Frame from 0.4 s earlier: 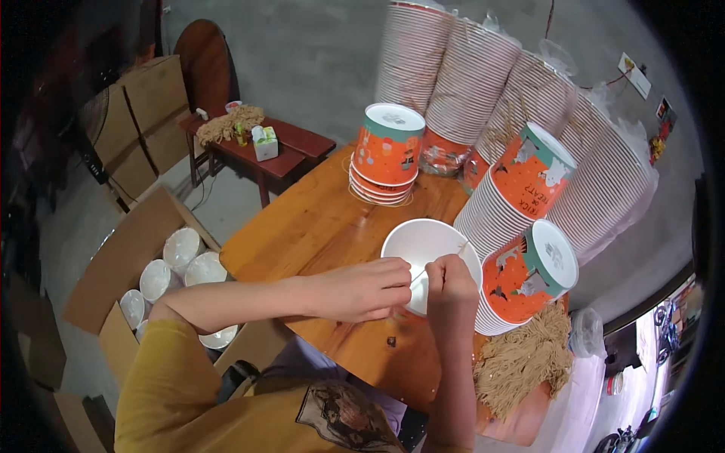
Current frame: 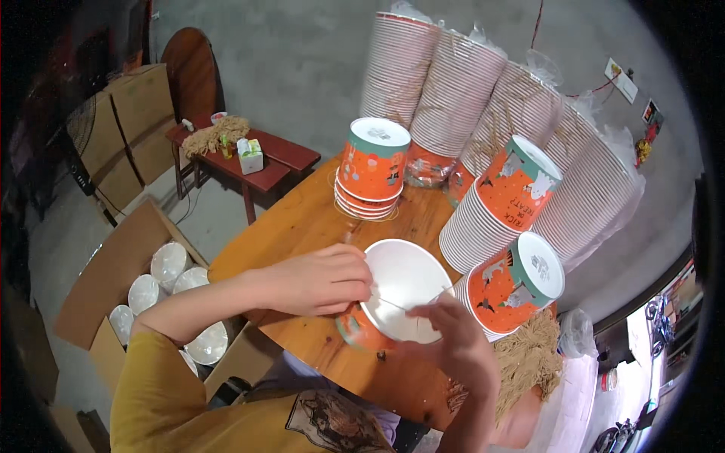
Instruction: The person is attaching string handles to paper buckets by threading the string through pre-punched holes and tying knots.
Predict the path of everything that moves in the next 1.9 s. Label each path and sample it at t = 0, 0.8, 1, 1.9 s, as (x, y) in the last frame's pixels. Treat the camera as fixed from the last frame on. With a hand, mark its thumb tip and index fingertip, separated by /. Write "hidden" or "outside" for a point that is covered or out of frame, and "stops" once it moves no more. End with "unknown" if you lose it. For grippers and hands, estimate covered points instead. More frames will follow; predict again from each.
orange Halloween paper bucket with string handle: (397, 294) (380, 140) (378, 158) (380, 162)
left hand: (352, 305)/(363, 299) (226, 246)/(231, 239) (257, 268)/(262, 263) (457, 336)/(471, 295)
right hand: (408, 330)/(419, 308) (407, 172)/(402, 180) (397, 196)/(393, 201) (536, 274)/(544, 264)

